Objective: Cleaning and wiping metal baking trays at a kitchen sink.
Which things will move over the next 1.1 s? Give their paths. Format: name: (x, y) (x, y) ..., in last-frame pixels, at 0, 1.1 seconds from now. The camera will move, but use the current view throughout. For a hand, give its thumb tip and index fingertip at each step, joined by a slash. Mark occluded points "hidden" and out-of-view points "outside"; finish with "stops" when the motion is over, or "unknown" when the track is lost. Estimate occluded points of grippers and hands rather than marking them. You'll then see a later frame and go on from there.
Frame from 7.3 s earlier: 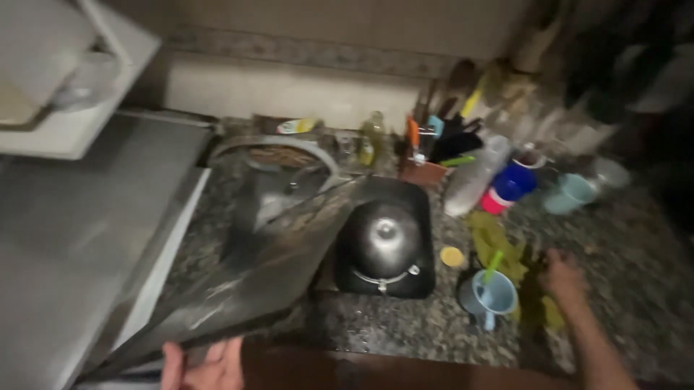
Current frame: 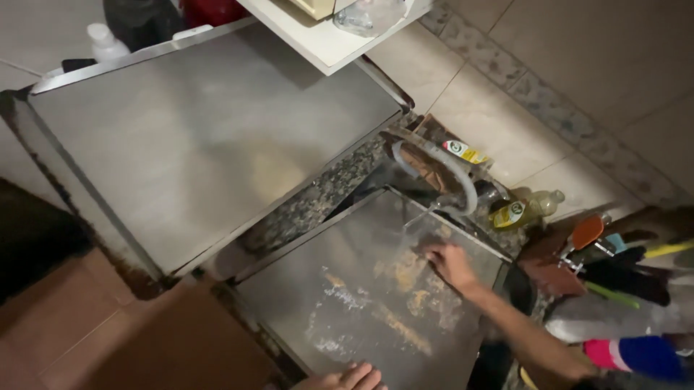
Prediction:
steel wool scourer: (433, 258) (351, 352)
right hand: (428, 263)/(417, 255) (338, 359)/(334, 349)

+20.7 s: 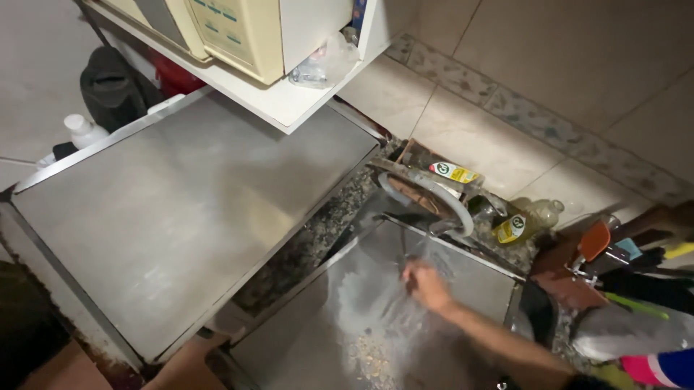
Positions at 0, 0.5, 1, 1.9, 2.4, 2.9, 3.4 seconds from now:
steel wool scourer: (411, 276) (383, 271) (325, 379) (316, 351) (418, 332) (468, 387) outside
right hand: (412, 284)/(407, 278) (381, 266)/(382, 264) outside (318, 359)/(317, 357) (418, 335)/(412, 329) outside outside

